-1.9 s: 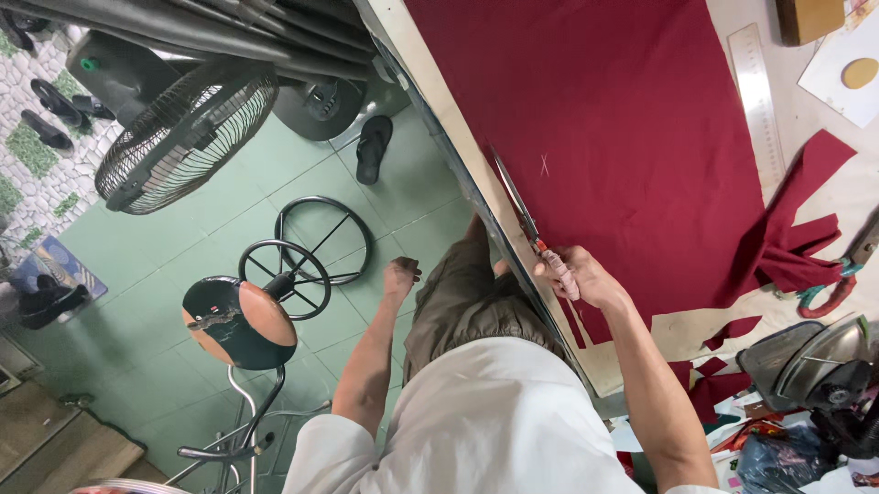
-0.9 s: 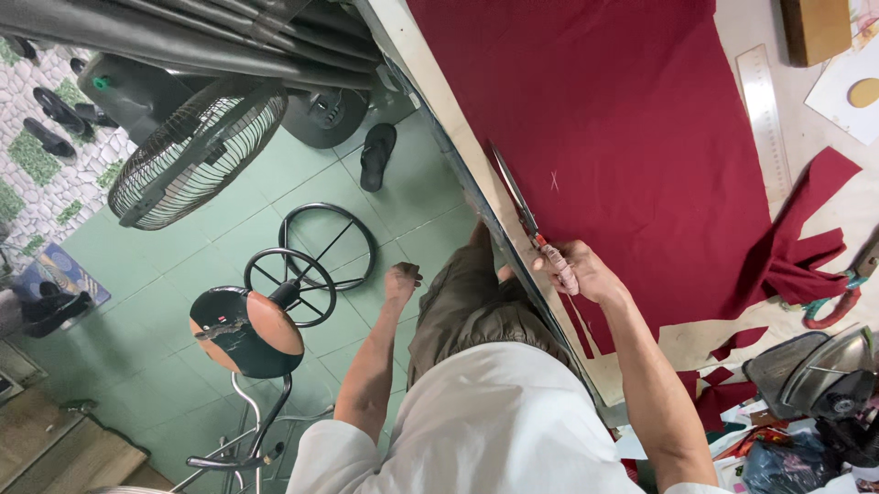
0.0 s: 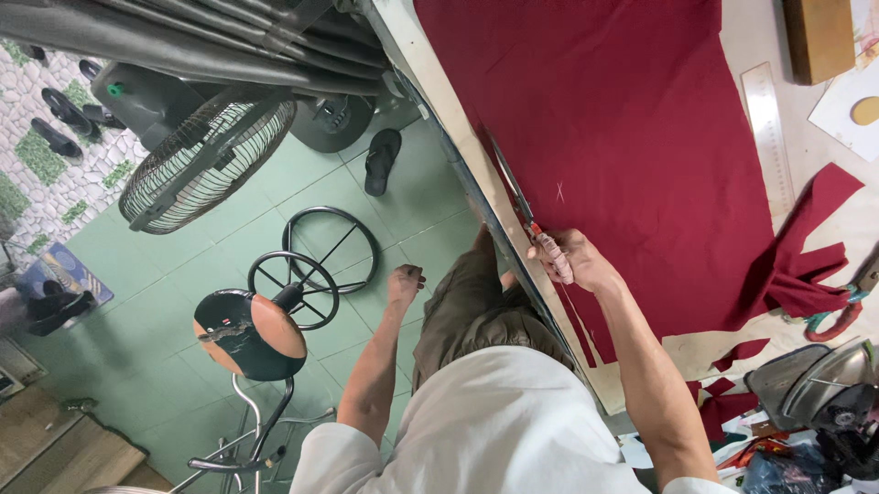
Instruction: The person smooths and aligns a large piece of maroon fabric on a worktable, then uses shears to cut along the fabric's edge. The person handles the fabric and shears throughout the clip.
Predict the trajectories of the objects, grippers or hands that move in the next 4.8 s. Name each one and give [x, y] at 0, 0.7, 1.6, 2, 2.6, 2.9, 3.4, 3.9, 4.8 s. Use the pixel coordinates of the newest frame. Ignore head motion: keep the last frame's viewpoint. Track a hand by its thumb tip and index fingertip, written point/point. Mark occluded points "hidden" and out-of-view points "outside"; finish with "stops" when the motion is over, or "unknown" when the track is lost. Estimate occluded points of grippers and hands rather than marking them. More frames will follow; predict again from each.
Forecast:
shears with pink cloth-wrapped handles: [527, 217] [521, 201] [508, 183] [509, 181] [584, 306] [635, 369] [654, 426] [661, 414] [662, 412]
left hand: [420, 269]/[421, 271] [421, 270]/[421, 272] [418, 270]/[419, 270] [419, 267]/[418, 268] [455, 247]/[457, 242] [580, 299]/[583, 290] [631, 331]/[633, 310] stops
right hand: [522, 247]/[540, 260] [519, 234]/[537, 244] [501, 212]/[524, 226] [507, 217]/[525, 230] [593, 334]/[592, 346] [646, 389]/[639, 397] [662, 439]/[658, 453] stops

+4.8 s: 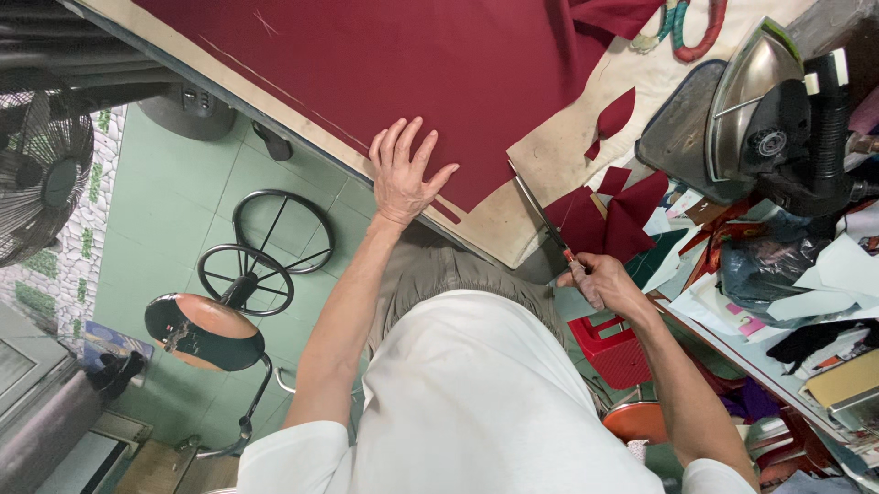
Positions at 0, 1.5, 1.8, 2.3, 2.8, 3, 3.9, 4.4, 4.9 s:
shears with pink cloth-wrapped handles: [560, 243] [539, 210] [530, 201] [522, 188] [519, 183] [513, 174] [502, 153] [493, 138] [491, 133]
left hand: [457, 164]/[435, 133] [457, 164]/[435, 131] [455, 164]/[434, 132] [454, 165]/[432, 131] [454, 164]/[432, 130] [453, 164]/[432, 130] [451, 164]/[431, 130] [450, 162]/[430, 128] [423, 149]/[395, 115]
right hand: [570, 267]/[566, 283] [548, 235]/[544, 253] [542, 225]/[539, 246] [534, 211]/[529, 230] [528, 210]/[525, 230] [522, 201]/[519, 222] [514, 176]/[511, 196] [504, 164]/[502, 182] [510, 154]/[509, 169]

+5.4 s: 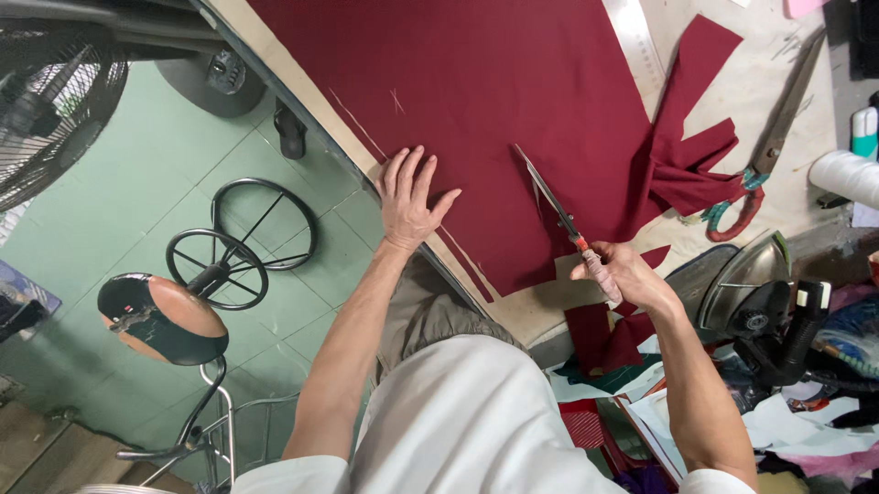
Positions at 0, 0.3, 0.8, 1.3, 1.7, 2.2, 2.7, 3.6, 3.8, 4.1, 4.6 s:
right hand: [567, 269]/[574, 271] [593, 242]/[587, 258] [569, 252]/[570, 265] [568, 250]/[568, 263] [568, 245]/[567, 259] [570, 244]/[570, 260] [577, 246]/[568, 260] [578, 257]/[576, 273] [577, 259]/[575, 273] [566, 257]/[568, 270] [567, 265]/[572, 271]

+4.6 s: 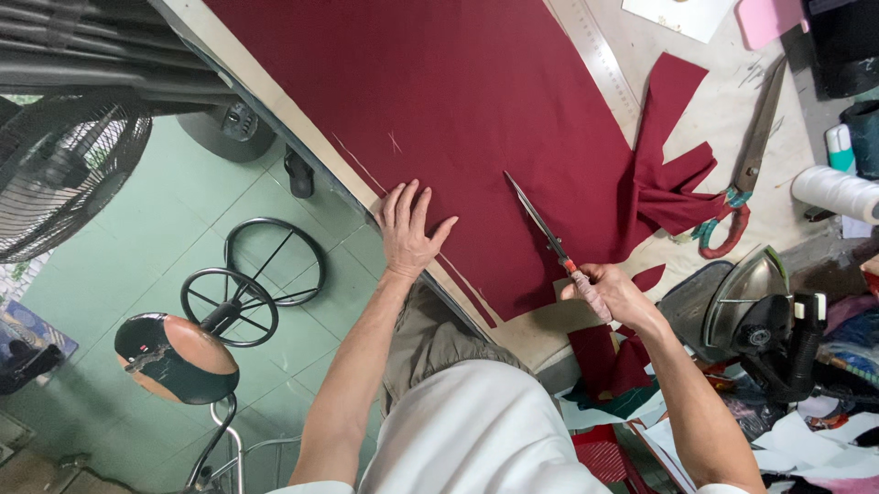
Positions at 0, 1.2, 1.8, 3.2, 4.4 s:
shears with pink cloth-wrapped handles: [559, 248] [537, 219] [528, 204] [525, 203] [518, 194]
left hand: [455, 218]/[429, 190] [455, 218]/[428, 190] [455, 218]/[426, 189] [376, 121]/[344, 86] [377, 118]/[342, 82]
right hand: [564, 290]/[570, 295] [540, 255]/[544, 258] [534, 250]/[540, 247] [520, 246]/[527, 239] [519, 239]/[528, 237]

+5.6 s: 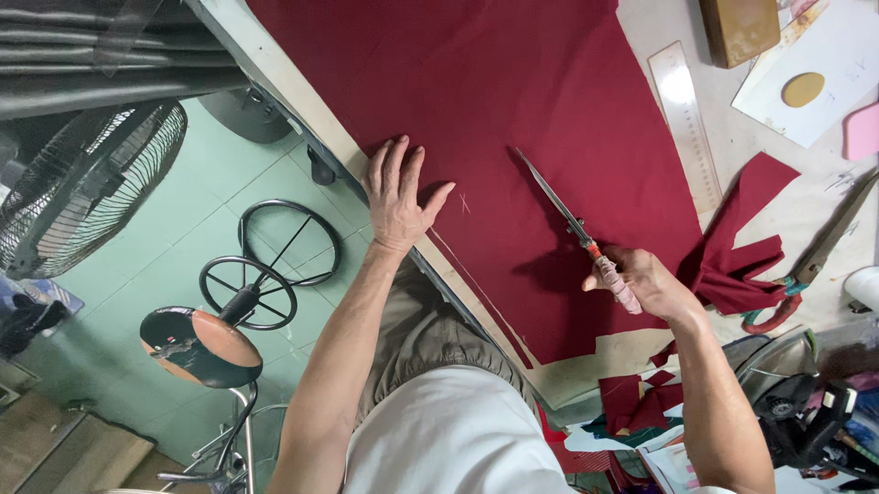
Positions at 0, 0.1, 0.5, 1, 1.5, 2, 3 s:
shears with pink cloth-wrapped handles: [581, 235] [582, 232] [588, 228] [587, 226] [585, 225] [576, 216] [566, 199]
right hand: [584, 277]/[592, 278] [588, 267]/[593, 273] [587, 269]/[604, 274] [589, 275]/[605, 275] [589, 276]/[603, 273] [577, 264]/[590, 267] [578, 248]/[591, 249]

